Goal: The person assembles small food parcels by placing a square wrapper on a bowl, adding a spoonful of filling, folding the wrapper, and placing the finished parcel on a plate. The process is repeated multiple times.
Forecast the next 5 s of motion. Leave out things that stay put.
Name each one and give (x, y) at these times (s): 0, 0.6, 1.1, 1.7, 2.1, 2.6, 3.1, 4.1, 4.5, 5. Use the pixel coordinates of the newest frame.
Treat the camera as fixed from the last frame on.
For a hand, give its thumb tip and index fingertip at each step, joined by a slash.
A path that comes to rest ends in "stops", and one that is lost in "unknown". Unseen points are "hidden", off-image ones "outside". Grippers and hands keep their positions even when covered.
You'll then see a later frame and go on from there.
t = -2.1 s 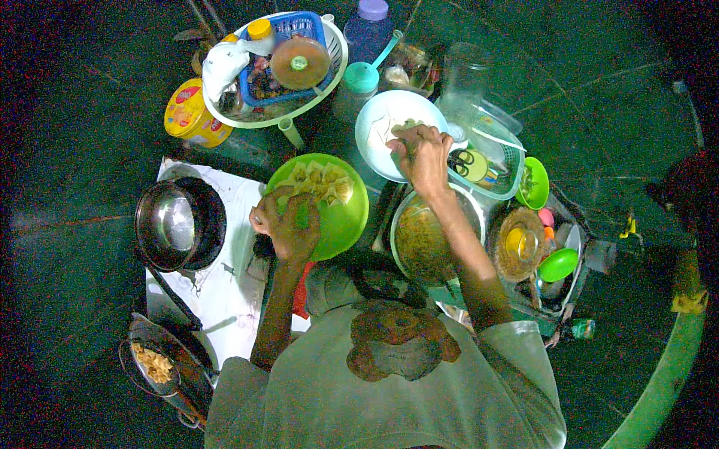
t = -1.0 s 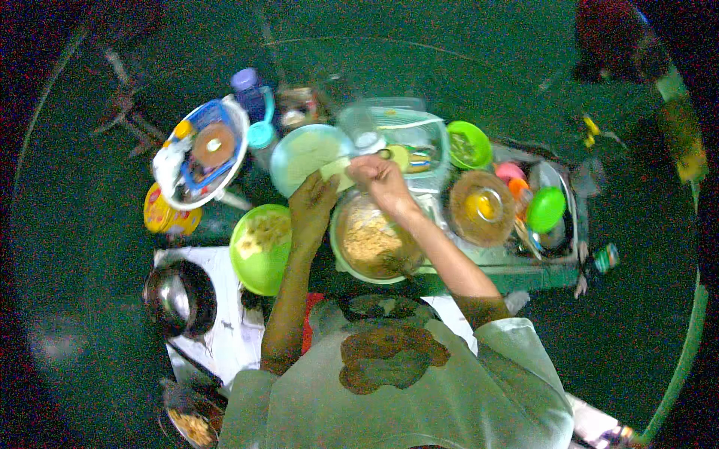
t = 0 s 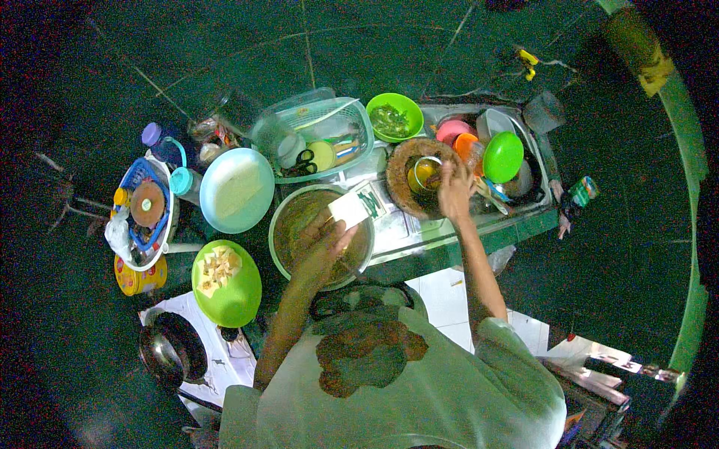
square dumpling wrapper: (348, 210) (375, 206) (368, 206) (368, 201) (369, 201) (363, 204) (359, 196) (359, 203) (347, 213) (335, 221)
left hand: (344, 227)/(345, 212) (367, 224)/(369, 198) (358, 224)/(362, 203) (361, 223)/(367, 199) (353, 227)/(358, 205) (350, 224)/(354, 207) (338, 208)/(345, 198) (341, 215)/(344, 202) (330, 228)/(337, 213) (317, 236)/(318, 224)
right hand: (447, 166)/(455, 160) (379, 235)/(378, 197) (437, 180)/(444, 168) (453, 183)/(438, 150) (367, 239)/(355, 197) (443, 163)/(452, 150) (458, 173)/(454, 152) (386, 253)/(379, 213) (371, 254)/(364, 213) (382, 236)/(377, 207)

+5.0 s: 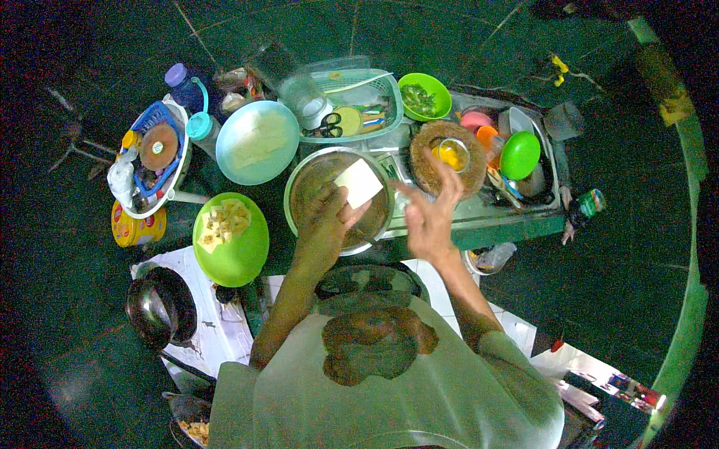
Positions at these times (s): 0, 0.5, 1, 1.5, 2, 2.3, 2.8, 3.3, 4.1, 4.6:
square dumpling wrapper: (358, 183) (353, 174) (362, 174) (346, 177) (287, 184) (284, 190) (284, 196) (286, 196) (291, 192) (340, 193)
metal spoon: (363, 236) (363, 236) (363, 236) (363, 236) (363, 236) (362, 220) (364, 221) (362, 220) (369, 217) (379, 167)
left hand: (339, 195)/(340, 184) (341, 185)/(341, 170) (349, 184)/(350, 167) (338, 183)/(340, 170) (285, 197)/(290, 185) (276, 200)/(284, 188) (277, 206)/(283, 202) (278, 207)/(286, 201) (285, 206)/(288, 194) (324, 209)/(325, 184)
right hand: (410, 201)/(405, 175) (456, 152)/(467, 149) (391, 207)/(380, 175) (395, 205)/(388, 170) (395, 255)/(374, 239) (374, 227)/(368, 222) (377, 223)/(375, 222) (376, 217)/(373, 215) (390, 186)/(386, 190) (445, 139)/(431, 140)

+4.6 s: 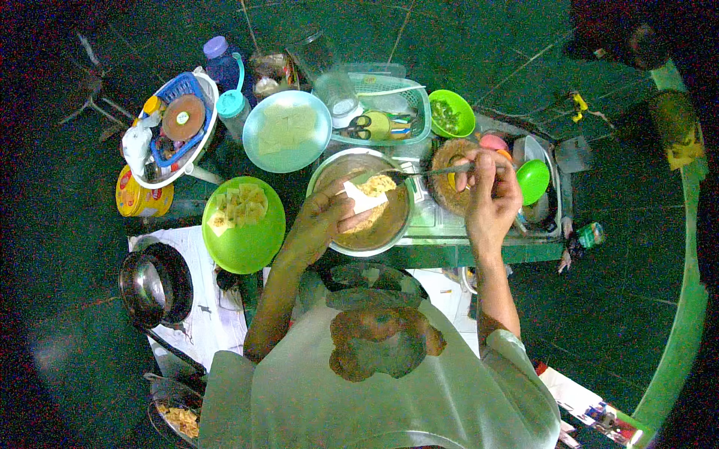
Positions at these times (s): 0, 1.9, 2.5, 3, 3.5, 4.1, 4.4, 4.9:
square dumpling wrapper: (365, 193) (340, 173) (381, 176) (395, 187) (393, 187) (395, 182) (394, 186) (394, 188)
metal spoon: (418, 173) (384, 220) (383, 238) stops
left hand: (349, 206)/(351, 182) (327, 191)/(335, 170) (364, 188)/(372, 169) (382, 194)/(388, 186) (379, 194)/(384, 173) (374, 197)/(379, 171) (375, 194)/(376, 176) (378, 196)/(380, 182)
right hand: (479, 156)/(466, 155) (412, 225)/(405, 222) (413, 205)/(417, 170) (408, 206)/(411, 175) (403, 202)/(407, 180) (405, 196)/(409, 177) (404, 200)/(408, 179) (402, 199)/(408, 189)

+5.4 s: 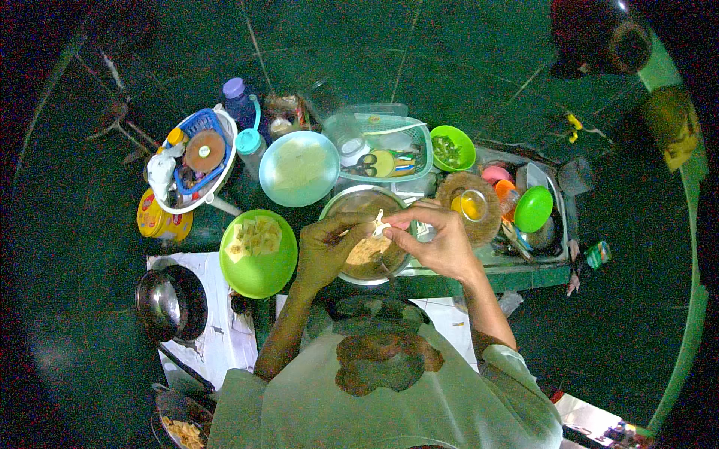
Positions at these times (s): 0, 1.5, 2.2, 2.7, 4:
square dumpling wrapper: (380, 226) (277, 250) (268, 240) stops
square dumpling wrapper: hidden hidden hidden (316, 163) (377, 223)
left hand: (366, 230)/(367, 221) (285, 254)/(281, 251) (276, 254)/(269, 247) (278, 256)/(270, 248) (370, 234)/(367, 220)
right hand: (389, 234)/(391, 224) (298, 252)/(287, 247) (293, 243)/(277, 229) (328, 161)/(321, 153) (471, 204)/(479, 205)

